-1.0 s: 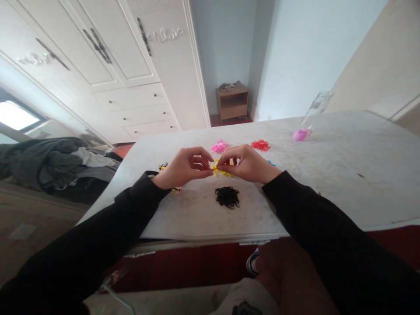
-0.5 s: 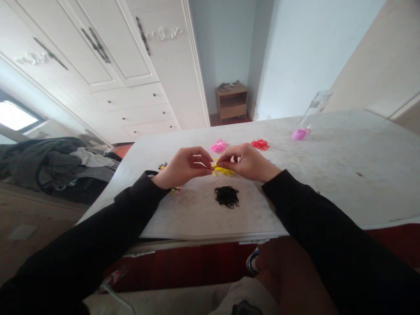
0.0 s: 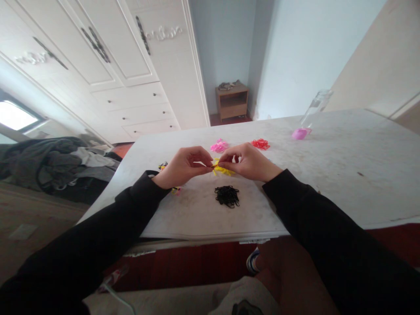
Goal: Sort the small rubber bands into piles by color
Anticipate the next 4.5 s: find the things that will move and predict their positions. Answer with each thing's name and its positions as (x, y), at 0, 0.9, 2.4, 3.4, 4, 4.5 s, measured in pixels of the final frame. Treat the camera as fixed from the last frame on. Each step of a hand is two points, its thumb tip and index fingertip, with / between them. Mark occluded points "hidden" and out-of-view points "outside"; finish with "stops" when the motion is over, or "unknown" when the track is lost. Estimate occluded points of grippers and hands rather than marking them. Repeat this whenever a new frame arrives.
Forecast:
black rubber band: (215, 167) (213, 163) (213, 163) (214, 169) (215, 171) (229, 191)
red rubber band: (217, 164) (218, 162) (220, 160) (263, 137) hidden hidden
left hand: (215, 172)/(209, 165) (215, 168)/(208, 164) (214, 168)/(208, 163) (215, 170)/(208, 164) (215, 173)/(209, 166) (228, 191)/(224, 190)
right hand: (218, 165)/(219, 168) (217, 164)/(221, 168) (223, 161)/(224, 164) (266, 138)/(264, 139) stops

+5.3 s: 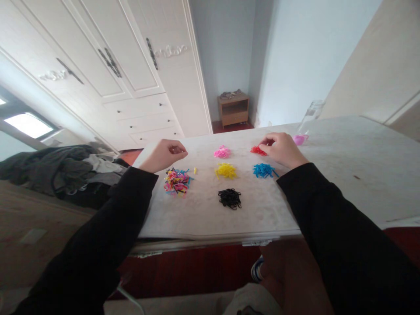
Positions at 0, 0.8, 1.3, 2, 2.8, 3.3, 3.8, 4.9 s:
blue rubber band: hidden hidden (198, 168) (199, 169) (199, 170) (209, 166) (219, 169) hidden
left hand: (189, 154)/(184, 155) (194, 166)/(191, 168) (199, 171)/(195, 171) (198, 171)/(197, 172) (198, 171)/(199, 169) (207, 167)/(205, 160) (219, 171)/(214, 164) (212, 167)/(209, 162)
right hand: (261, 147)/(259, 149) (259, 149)/(257, 151) (259, 149)/(257, 151) (258, 150)/(255, 152) (258, 150)/(255, 151) (248, 152)/(246, 154) (224, 168)/(226, 172) (266, 157)/(267, 158)

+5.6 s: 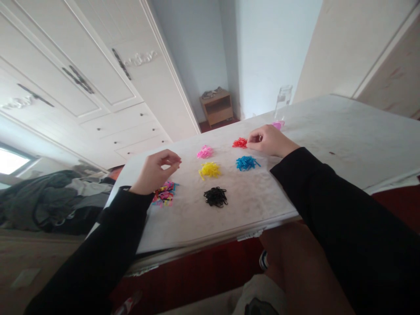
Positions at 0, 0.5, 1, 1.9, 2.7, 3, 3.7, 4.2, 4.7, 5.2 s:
left hand: (181, 165)/(179, 163) (175, 184)/(172, 183) (171, 183)/(167, 185) (169, 184)/(170, 182) (170, 179)/(172, 176) (171, 183)/(172, 181) (170, 177)/(168, 179) (172, 181)/(172, 180) (176, 177)/(172, 179) (178, 179)/(177, 180)

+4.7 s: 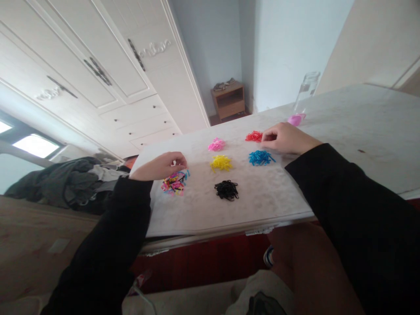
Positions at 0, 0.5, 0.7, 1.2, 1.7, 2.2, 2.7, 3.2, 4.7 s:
blue rubber band: hidden hidden (185, 170) (186, 164) (186, 164) (186, 165) (186, 165) (191, 157) (263, 148)
red rubber band: hidden hidden hidden (182, 163) (182, 163) (182, 164) (184, 163) (188, 158) (213, 163)
left hand: (187, 168)/(183, 170) (190, 170)/(188, 171) (186, 165)/(184, 168) (181, 160)/(180, 162) (181, 167)/(176, 170) (180, 164)/(176, 167) (186, 165)/(183, 162) (188, 158)/(186, 161) (212, 165)/(210, 164)

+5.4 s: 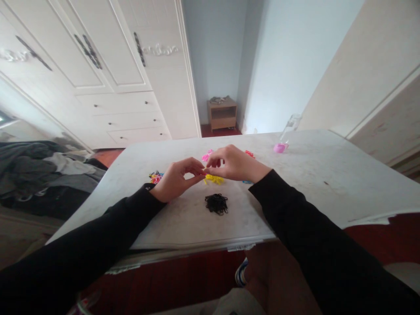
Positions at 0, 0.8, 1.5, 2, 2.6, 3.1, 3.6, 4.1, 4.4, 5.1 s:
red rubber band: (206, 170) (245, 150) hidden hidden hidden hidden hidden hidden hidden hidden
pink rubber band: (204, 174) (202, 172) (196, 163) (210, 150) hidden hidden hidden hidden hidden hidden
left hand: (207, 176)/(203, 173) (203, 174)/(198, 168) (196, 164)/(191, 162) (208, 149)/(208, 149) (206, 148)/(207, 147) (175, 163)/(172, 164) (165, 175)/(163, 174) (161, 170)/(157, 170) (159, 172)/(156, 172) (161, 165)/(158, 167)
right hand: (207, 172)/(210, 173) (245, 152)/(246, 152) (252, 145)/(250, 148) (252, 149)/(250, 149) (253, 149)/(250, 151) stops

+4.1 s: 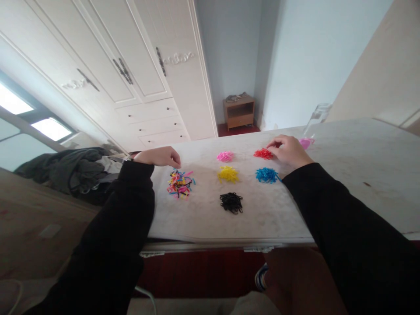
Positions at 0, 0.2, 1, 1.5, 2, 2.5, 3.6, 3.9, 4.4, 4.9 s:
black rubber band: hidden (179, 171) (178, 168) (186, 166) (193, 173) hidden (224, 162) (222, 159) stops
left hand: (180, 168)/(177, 169) (178, 171)/(176, 170) (180, 165)/(178, 166) (189, 166)/(184, 167) (193, 173)/(191, 173) (192, 167)/(189, 169) (229, 158)/(223, 162) (227, 154)/(221, 157) (222, 154)/(216, 154) (223, 158)/(216, 156)
right hand: (270, 148)/(267, 150) (270, 149)/(266, 151) (270, 149)/(267, 150) (270, 149)/(266, 150) (270, 149)/(266, 150) (270, 149)/(266, 150) (221, 166)/(227, 168) (233, 155)/(235, 161) (231, 151)/(232, 156) (223, 161)/(222, 160)

